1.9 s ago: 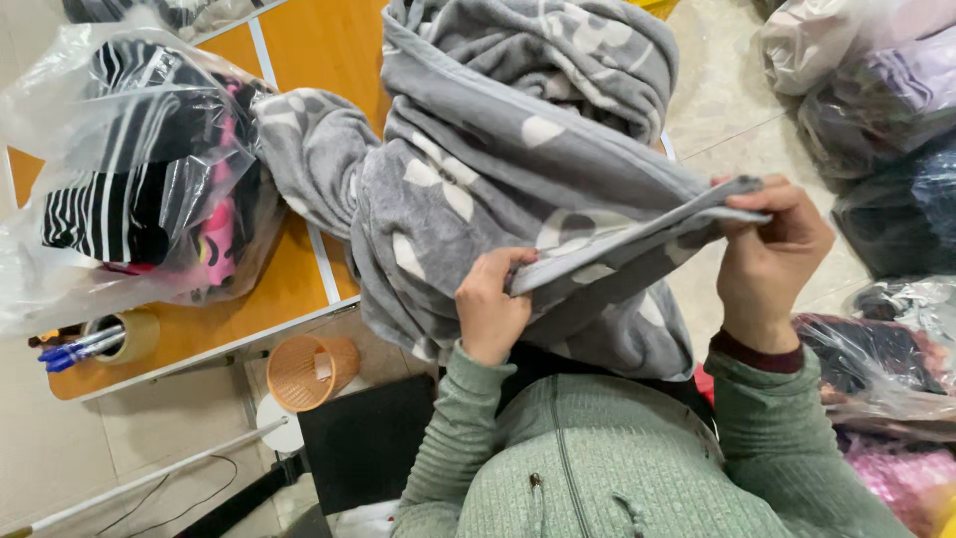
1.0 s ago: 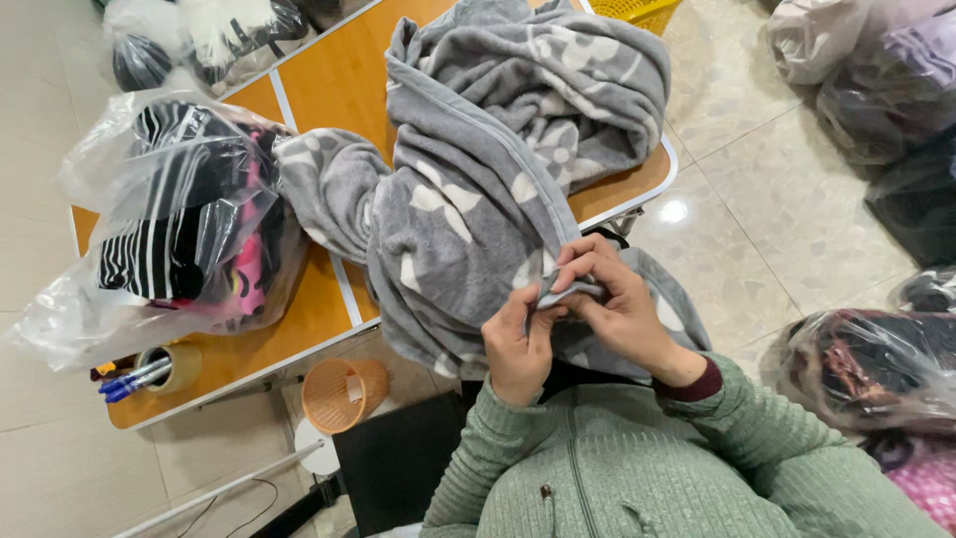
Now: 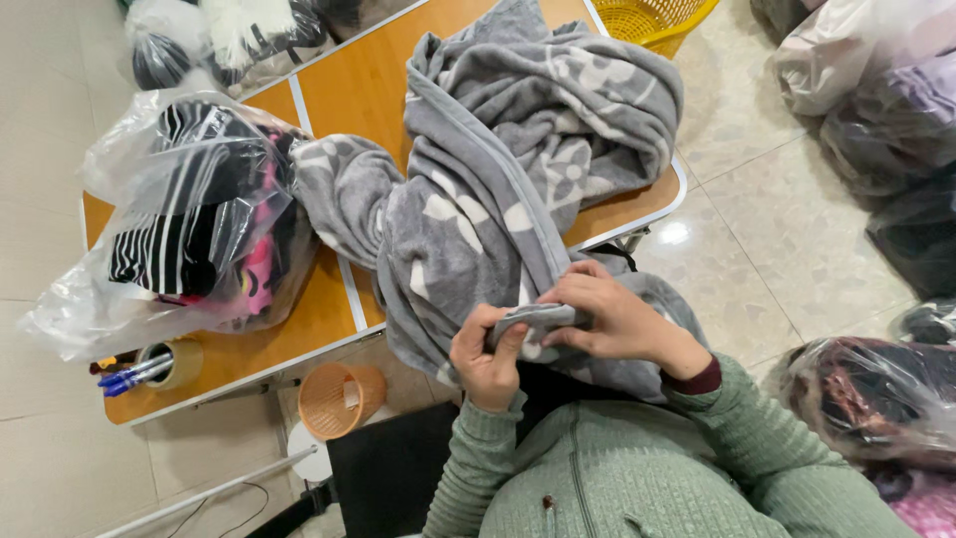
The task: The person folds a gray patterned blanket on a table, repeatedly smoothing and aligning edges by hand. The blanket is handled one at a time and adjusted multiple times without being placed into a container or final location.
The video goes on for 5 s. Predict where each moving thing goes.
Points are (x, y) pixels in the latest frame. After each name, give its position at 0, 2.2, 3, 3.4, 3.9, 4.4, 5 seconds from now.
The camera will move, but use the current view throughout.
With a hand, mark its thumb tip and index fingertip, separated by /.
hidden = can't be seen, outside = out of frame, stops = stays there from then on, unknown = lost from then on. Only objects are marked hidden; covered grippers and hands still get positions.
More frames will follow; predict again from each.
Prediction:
gray patterned blanket: (493, 202) (513, 220) (503, 213) (517, 212) (532, 206) (517, 220) (519, 217)
left hand: (525, 320)/(516, 316) (449, 309)/(440, 278) (506, 323)/(488, 297) (507, 323)/(472, 295) (409, 325)/(392, 307) (347, 369)/(341, 355) (316, 370)/(306, 352)

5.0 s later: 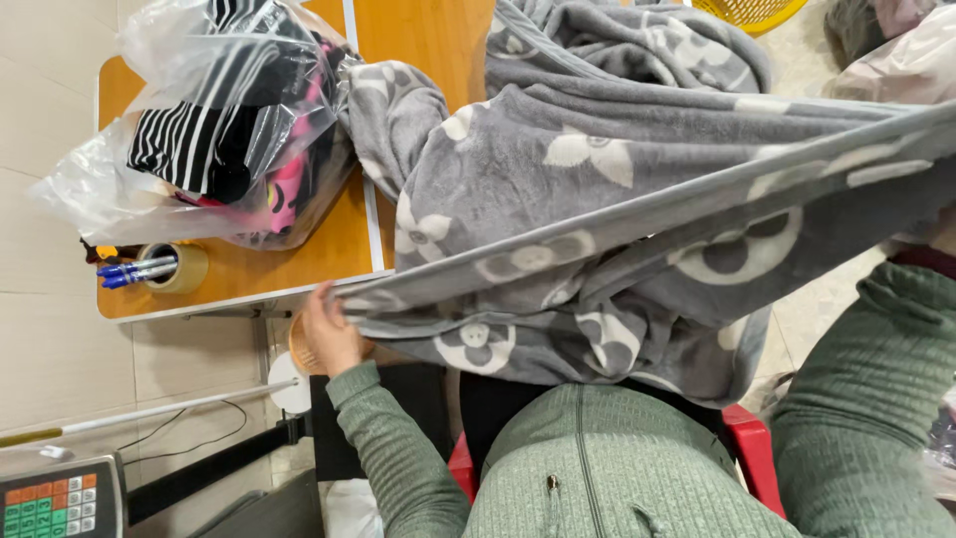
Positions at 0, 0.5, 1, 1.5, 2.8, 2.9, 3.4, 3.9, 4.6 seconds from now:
gray patterned blanket: (583, 194) (599, 194) (599, 198) (602, 190) (597, 197) (593, 196) (572, 168) (549, 207) (530, 212)
left hand: (332, 306)/(326, 286) (335, 370)/(334, 348) (326, 358)/(333, 348) (501, 338)/(488, 320) (462, 361)/(448, 332) (500, 343)/(477, 307) (564, 300)/(559, 277) (387, 369)/(389, 347) (220, 345)/(220, 314)
right hand: (892, 135)/(904, 121) (875, 115)/(887, 104) (867, 97)/(878, 89) (868, 95)/(879, 90) (861, 116)/(865, 118) (837, 145)/(839, 142) (559, 316)/(551, 258) (539, 137)/(507, 120) (612, 290)/(611, 252)

